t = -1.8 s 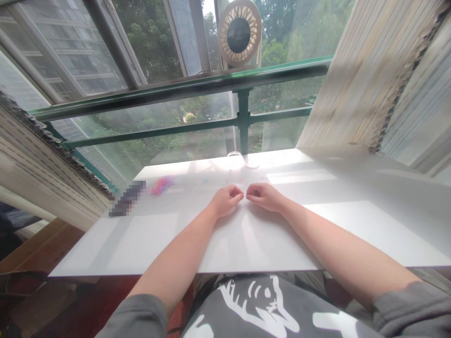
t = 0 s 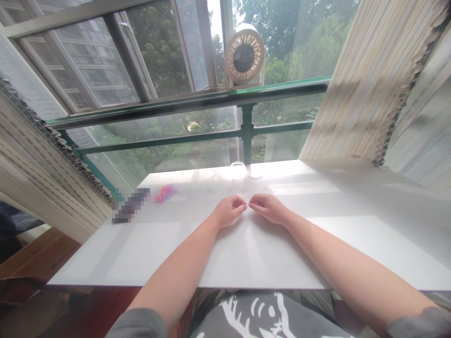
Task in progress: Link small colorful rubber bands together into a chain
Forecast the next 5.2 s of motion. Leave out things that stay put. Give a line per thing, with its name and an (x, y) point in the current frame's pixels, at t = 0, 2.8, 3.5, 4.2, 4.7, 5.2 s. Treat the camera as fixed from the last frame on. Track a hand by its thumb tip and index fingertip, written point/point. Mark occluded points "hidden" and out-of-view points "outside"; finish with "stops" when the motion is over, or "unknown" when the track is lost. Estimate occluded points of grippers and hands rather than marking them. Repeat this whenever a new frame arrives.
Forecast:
small rubber band: (247, 206) (249, 191) (241, 200) (205, 191) hidden hidden
left hand: (246, 207)/(246, 208) (249, 187)/(258, 196) (238, 200)/(240, 200) (205, 193)/(206, 190) (204, 199)/(205, 195) (185, 209)/(172, 203)

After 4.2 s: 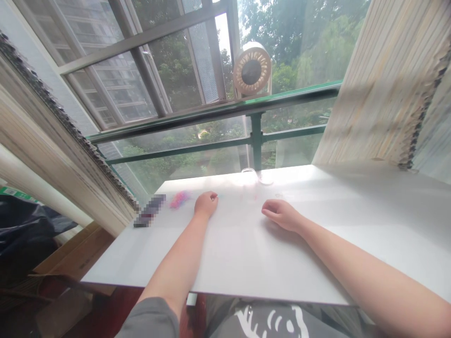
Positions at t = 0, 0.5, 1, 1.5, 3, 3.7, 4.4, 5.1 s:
left hand: (216, 199)/(217, 196) (216, 205)/(217, 201) (198, 215)/(186, 209) (198, 210)/(187, 206) (261, 212)/(259, 212) (257, 213)/(256, 210) (258, 214)/(260, 214) (255, 210)/(257, 213)

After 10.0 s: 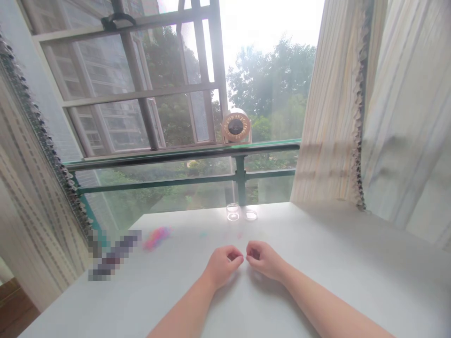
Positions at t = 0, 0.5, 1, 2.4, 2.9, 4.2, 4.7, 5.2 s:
small rubber band: (245, 257) (244, 258) (245, 256) (201, 236) stops
left hand: (241, 258)/(243, 260) (240, 257)/(242, 260) (241, 258)/(243, 260) (201, 237)/(200, 234) (197, 241)/(200, 233) (169, 256)/(158, 249) (163, 256)/(155, 250) (224, 249)/(226, 245)

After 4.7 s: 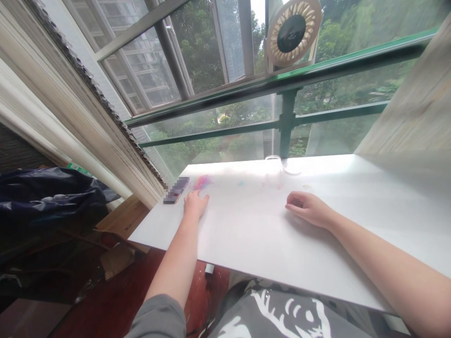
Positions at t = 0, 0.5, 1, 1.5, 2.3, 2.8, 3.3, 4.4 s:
small rubber band: hidden (265, 193) (282, 196) (286, 199) stops
left hand: (208, 195)/(201, 191) (263, 195)/(264, 192) (282, 198)/(283, 196) (283, 202)/(284, 200) stops
right hand: (289, 207)/(290, 209) (289, 207)/(290, 207) (292, 202)/(290, 196) (292, 203)/(290, 204) stops

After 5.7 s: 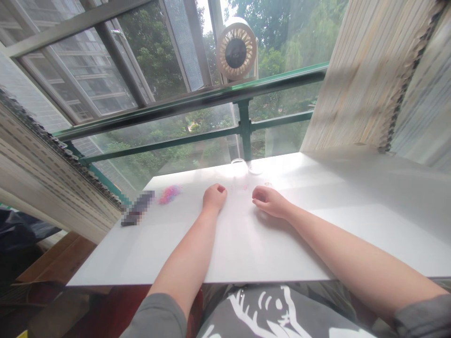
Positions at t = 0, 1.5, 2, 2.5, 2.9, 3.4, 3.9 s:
left hand: (225, 192)/(225, 191) (228, 192)/(226, 192) (228, 193)/(228, 189) (225, 194)/(227, 188) (226, 195)/(225, 188) (227, 195)/(225, 184) (239, 195)/(235, 189)

